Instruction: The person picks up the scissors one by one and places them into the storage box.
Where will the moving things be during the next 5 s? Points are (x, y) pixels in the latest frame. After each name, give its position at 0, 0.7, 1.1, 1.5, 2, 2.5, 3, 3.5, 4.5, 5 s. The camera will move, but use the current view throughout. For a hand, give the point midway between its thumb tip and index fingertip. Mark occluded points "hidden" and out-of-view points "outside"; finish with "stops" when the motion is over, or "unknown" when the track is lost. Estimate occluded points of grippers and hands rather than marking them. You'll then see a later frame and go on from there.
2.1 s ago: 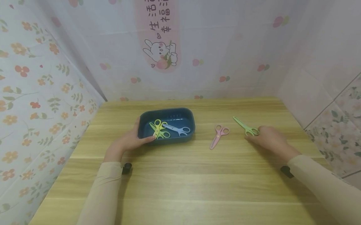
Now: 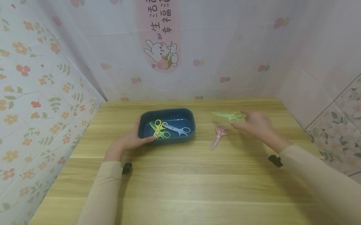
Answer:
green scissors: (230, 116) (206, 115) (190, 119) (180, 125) (174, 127) (174, 127) (174, 126) stops
right hand: (238, 118) (214, 116) (198, 119) (186, 124) (181, 125) (184, 123) (185, 123) (185, 121) (183, 109) (198, 105)

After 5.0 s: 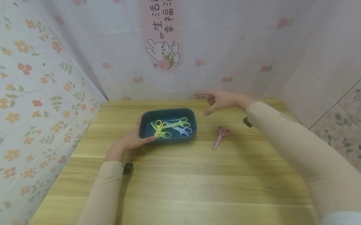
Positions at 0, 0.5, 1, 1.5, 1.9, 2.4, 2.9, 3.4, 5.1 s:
pink scissors: (220, 137) (220, 137) (220, 137) (220, 137) (221, 137) (220, 137) (221, 136) (220, 136) (207, 115)
right hand: (200, 105) (218, 115) (225, 127) (225, 130) (225, 131) (225, 131) (226, 133) (226, 134) (217, 114)

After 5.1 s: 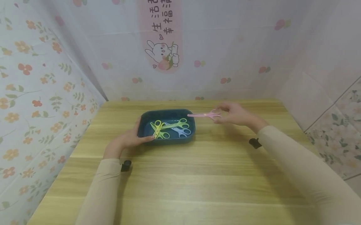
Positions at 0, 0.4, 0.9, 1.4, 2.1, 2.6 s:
pink scissors: (205, 115) (195, 116) (183, 118) (177, 124) (173, 130) (172, 131)
right hand: (216, 115) (206, 116) (194, 118) (186, 123) (181, 128) (181, 130)

